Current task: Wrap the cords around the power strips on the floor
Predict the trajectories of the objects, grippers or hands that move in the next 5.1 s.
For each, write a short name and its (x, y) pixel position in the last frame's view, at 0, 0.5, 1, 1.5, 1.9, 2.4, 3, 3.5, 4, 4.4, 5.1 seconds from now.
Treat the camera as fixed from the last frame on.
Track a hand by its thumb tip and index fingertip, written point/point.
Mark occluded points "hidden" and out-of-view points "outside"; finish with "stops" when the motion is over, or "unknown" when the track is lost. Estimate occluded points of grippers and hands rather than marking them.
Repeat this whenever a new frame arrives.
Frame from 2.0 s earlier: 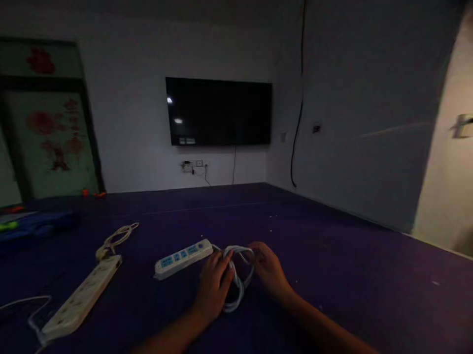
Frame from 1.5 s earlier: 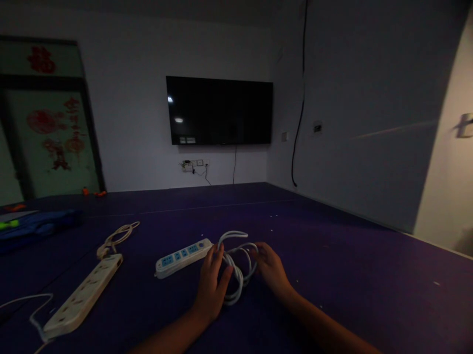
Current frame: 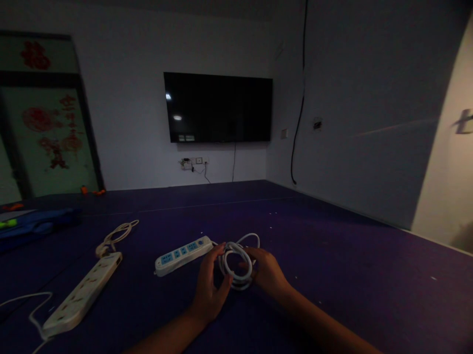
left hand: (229, 274)/(223, 250) (227, 270)/(227, 254) (233, 273)/(221, 241) (224, 264)/(225, 244) (229, 265)/(233, 261) (233, 268)/(232, 269) (249, 300)/(255, 293) (230, 271)/(232, 263) (212, 270)/(223, 256) (221, 262)/(225, 251) (230, 266)/(230, 254)
right hand: (244, 265)/(235, 256) (241, 261)/(239, 246) (245, 251)/(240, 243) (243, 255)/(238, 250) (254, 244)/(250, 242) (277, 242)/(277, 241) (276, 242)/(274, 238) (276, 240)/(272, 241) (268, 242)/(275, 252) (250, 266)/(246, 251) (249, 274)/(241, 260)

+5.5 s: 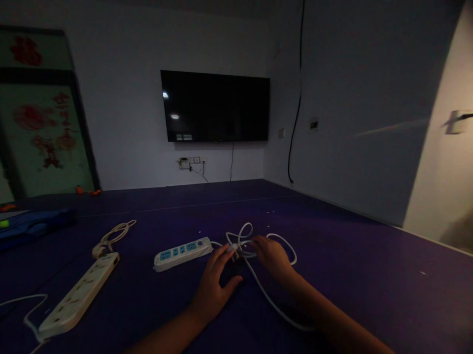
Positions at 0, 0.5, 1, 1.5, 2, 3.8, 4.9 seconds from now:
white power strip with blue sockets and cord: (184, 254) (187, 253) (187, 253) (188, 252) (187, 252) (188, 252) (198, 290)
left hand: (238, 277)/(234, 252) (222, 269)/(224, 249) (233, 276)/(236, 260) (254, 261)/(250, 264) (250, 215)/(245, 212) (204, 261)/(202, 242) (192, 250)/(216, 263)
right hand: (253, 243)/(251, 247) (279, 225)/(277, 231) (277, 238)/(280, 240) (270, 237)/(276, 246) (258, 237)/(265, 248) unknown

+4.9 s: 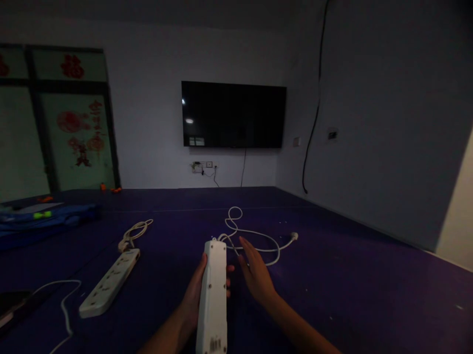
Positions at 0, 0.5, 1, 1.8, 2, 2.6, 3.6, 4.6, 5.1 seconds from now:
white power strip with blue sockets and cord: (214, 293) (211, 286) (187, 265) (201, 274) (208, 276) (213, 286) (216, 284) (198, 273) (197, 272)
left hand: (208, 254)/(230, 269) (212, 260)/(220, 264) (208, 257)/(195, 243) (215, 281)/(223, 262) (220, 289)/(229, 269) (225, 301)/(238, 269) (227, 293)/(229, 263) (214, 268)/(206, 247) (210, 267)/(204, 245)
right hand: (240, 258)/(238, 239) (238, 266)/(228, 249) (230, 282)/(224, 273) (224, 293)/(231, 285) (227, 293)/(233, 275) (234, 278)/(229, 266) (236, 264)/(239, 281) (227, 283)/(220, 278) (231, 276)/(221, 273)

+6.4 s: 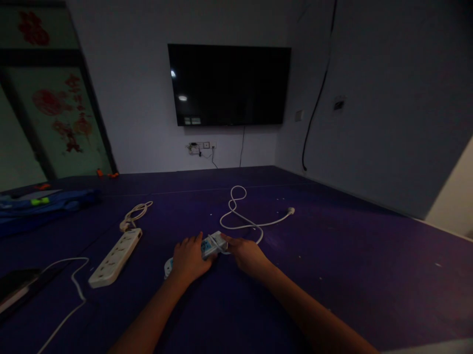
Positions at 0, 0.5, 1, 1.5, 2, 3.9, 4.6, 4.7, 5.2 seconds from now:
white power strip with blue sockets and cord: (199, 253) (208, 249) (208, 238) (208, 239) (216, 247) (224, 241) (206, 228) stops
left hand: (213, 254)/(204, 234) (214, 256)/(205, 251) (213, 244)/(203, 237) (213, 244)/(203, 230) (221, 257)/(219, 236) (229, 256)/(222, 237) (214, 236)/(204, 230) stops
right hand: (237, 255)/(222, 252) (243, 250)/(228, 247) (241, 242)/(234, 239) (236, 248)/(234, 250) (226, 256)/(233, 257) unknown

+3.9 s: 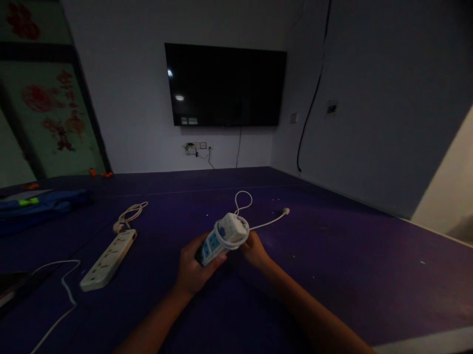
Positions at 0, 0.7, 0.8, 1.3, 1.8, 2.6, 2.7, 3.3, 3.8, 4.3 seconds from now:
white power strip with blue sockets and cord: (220, 242) (202, 229) (203, 229) (203, 231) (200, 231) (217, 254) (221, 261) (239, 272) (198, 228) (207, 237)
left hand: (224, 257)/(217, 237) (209, 237)/(199, 230) (210, 238)/(198, 230) (207, 238)/(196, 229) (202, 237)/(190, 227) (218, 266)/(221, 244) (221, 272)/(224, 249) (238, 289)/(235, 256) (206, 234)/(197, 229) (214, 244)/(206, 238)

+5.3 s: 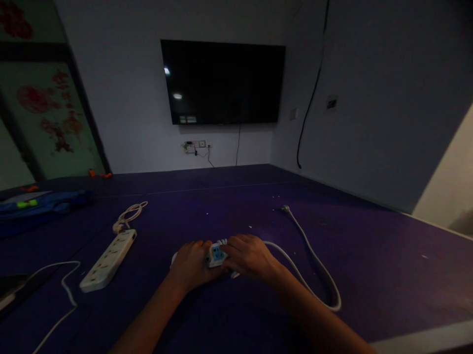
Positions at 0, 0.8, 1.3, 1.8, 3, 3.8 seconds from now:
white power strip with blue sockets and cord: (212, 256) (186, 221) (175, 223) (211, 235) (232, 266) (224, 243)
left hand: (226, 267)/(213, 255) (194, 228)/(188, 228) (178, 219)/(179, 224) (217, 242)/(212, 234) (236, 283)/(230, 268) (229, 260)/(220, 242)
right hand: (221, 261)/(221, 251) (231, 269)/(224, 263) (287, 210)/(287, 211) unknown

